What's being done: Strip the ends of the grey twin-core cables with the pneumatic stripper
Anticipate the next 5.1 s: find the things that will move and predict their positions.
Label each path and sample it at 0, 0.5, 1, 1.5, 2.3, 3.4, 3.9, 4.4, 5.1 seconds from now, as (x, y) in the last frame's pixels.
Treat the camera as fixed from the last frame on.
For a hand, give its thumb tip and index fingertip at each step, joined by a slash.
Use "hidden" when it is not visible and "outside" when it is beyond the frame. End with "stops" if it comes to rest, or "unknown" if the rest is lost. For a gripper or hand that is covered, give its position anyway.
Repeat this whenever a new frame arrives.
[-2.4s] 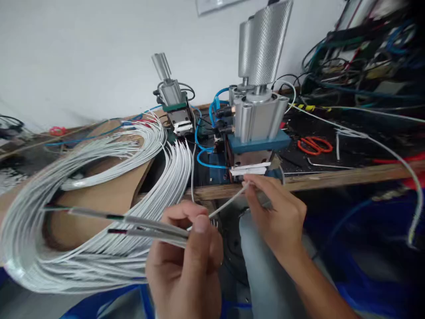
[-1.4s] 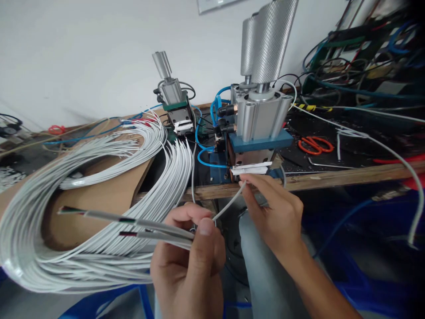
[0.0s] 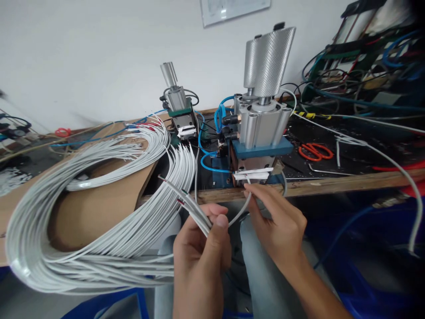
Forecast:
bunch of grey twin-core cables: (196, 211) (214, 239) (212, 249) (212, 247) (220, 297) (217, 298) (213, 302) (225, 318) (205, 307)
grey twin-core cable: (244, 206) (249, 275) (246, 297) (244, 295) hidden hidden hidden hidden hidden
grey twin-core cable: hidden hidden hidden hidden hidden (240, 304) (239, 316) (236, 309) (233, 300)
left hand: (222, 208)/(225, 213) (247, 237)/(245, 238) (248, 250)/(240, 258) (245, 248)/(238, 256) (229, 309)/outside (238, 300)/(236, 305) outside/(236, 318) outside (233, 287)/(227, 304)
right hand: (250, 197)/(242, 185) (251, 271)/(244, 264) (248, 286)/(241, 278) (252, 284)/(238, 284) (240, 293)/(230, 279) (239, 305)/outside outside unknown

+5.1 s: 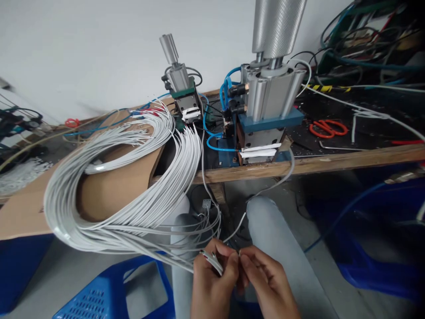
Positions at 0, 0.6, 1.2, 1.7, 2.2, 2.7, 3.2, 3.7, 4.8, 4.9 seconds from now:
bunch of grey twin-core cables: (214, 263) (219, 263) (226, 257) (200, 209) (189, 198) (188, 202) (190, 204) (190, 204) (200, 204) (211, 203)
grey twin-core cable: (239, 259) (240, 258) (251, 275) (258, 206) (248, 179) (248, 178) (248, 177) (248, 177) (256, 187) (260, 205)
left hand: (239, 249)/(234, 262) (238, 251)/(235, 262) (251, 247)/(244, 258) (232, 196)/(224, 192) (229, 180)/(224, 185) (229, 183)/(224, 187) (233, 185)/(225, 190) (235, 186)/(226, 192) (240, 192)/(234, 193) (243, 196)/(239, 192)
right hand: (240, 256)/(236, 272) (241, 254)/(238, 275) (247, 256)/(239, 264) (261, 202)/(251, 193) (255, 167)/(243, 159) (257, 166)/(247, 160) (257, 164)/(247, 158) (256, 165)/(246, 159) (256, 182)/(248, 173) (259, 196)/(251, 188)

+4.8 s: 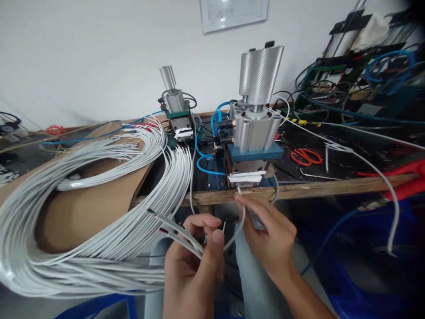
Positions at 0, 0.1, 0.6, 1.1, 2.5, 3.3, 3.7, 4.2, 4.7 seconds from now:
bunch of grey twin-core cables: (185, 237) (196, 236) (205, 256) (213, 259) (209, 291) (208, 288) (219, 286) (216, 295) (201, 313)
grey twin-core cable: (243, 215) (248, 235) (246, 277) (247, 282) (218, 238) stops
grey twin-core cable: hidden hidden hidden hidden (233, 292) (236, 309) outside (237, 312) outside
left hand: (226, 226)/(220, 224) (229, 229)/(226, 222) (240, 251)/(240, 261) (242, 265)/(239, 260) (232, 285)/(233, 297) (228, 313)/(234, 309) outside (228, 308)/(229, 311) outside
right hand: (244, 209)/(236, 201) (246, 225)/(238, 218) (249, 280)/(233, 278) (247, 288)/(236, 281) (233, 298)/outside (233, 308)/outside (233, 318)/outside (239, 307)/outside outside

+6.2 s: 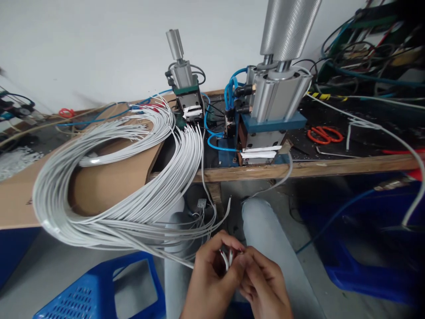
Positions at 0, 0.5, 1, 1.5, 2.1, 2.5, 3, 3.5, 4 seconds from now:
bunch of grey twin-core cables: (227, 259) (218, 247) (200, 215) (203, 215) (204, 220) (203, 223) stops
grey twin-core cable: (242, 255) (250, 260) (260, 187) (254, 179) stops
left hand: (247, 253)/(244, 252) (247, 236)/(245, 254) (236, 197)/(228, 188) (240, 196)/(231, 193) (240, 202)/(233, 197) (234, 204)/(232, 199) stops
right hand: (243, 253)/(239, 276) (255, 255)/(244, 246) (260, 186)/(254, 171) (258, 168)/(252, 159) stops

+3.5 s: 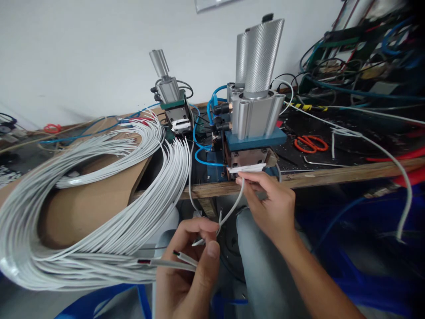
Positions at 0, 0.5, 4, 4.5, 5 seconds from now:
bunch of grey twin-core cables: (181, 262) (183, 262) (194, 306) (190, 308) (210, 318)
grey twin-core cable: hidden hidden (232, 317) outside (229, 309)
left hand: (214, 235)/(216, 228) (215, 233)/(216, 229) (227, 307)/(236, 316) (225, 314)/outside outside

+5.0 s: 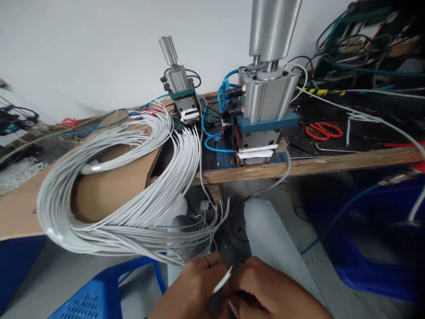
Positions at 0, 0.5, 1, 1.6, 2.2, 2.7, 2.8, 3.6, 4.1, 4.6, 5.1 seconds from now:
bunch of grey twin-core cables: (222, 281) (207, 295) (213, 268) (217, 263) (225, 254) (222, 251) (225, 252) (215, 206) (200, 186) (223, 177) (239, 183)
grey twin-core cable: (239, 273) (239, 265) (238, 258) (242, 252) hidden hidden hidden (247, 216) (246, 173) (248, 179) (249, 174)
left hand: (212, 296)/(220, 300) (224, 298)/(225, 310) (230, 250)/(233, 267) (235, 247)/(239, 260) (247, 240)/(244, 257) (241, 241)/(239, 245) (246, 245)/(242, 251) (239, 201)/(231, 200) (234, 171)/(231, 177) (251, 184)/(251, 176) (240, 187)/(250, 191)
right hand: (238, 302)/outside (238, 300)/(236, 316) (237, 257)/(226, 273) (241, 253)/(231, 266) (243, 256)/(235, 277) (241, 252)/(233, 273) (242, 253)/(236, 277) (251, 224)/(239, 217) (251, 176)/(243, 167) (253, 177)/(246, 170) (252, 172)/(245, 167)

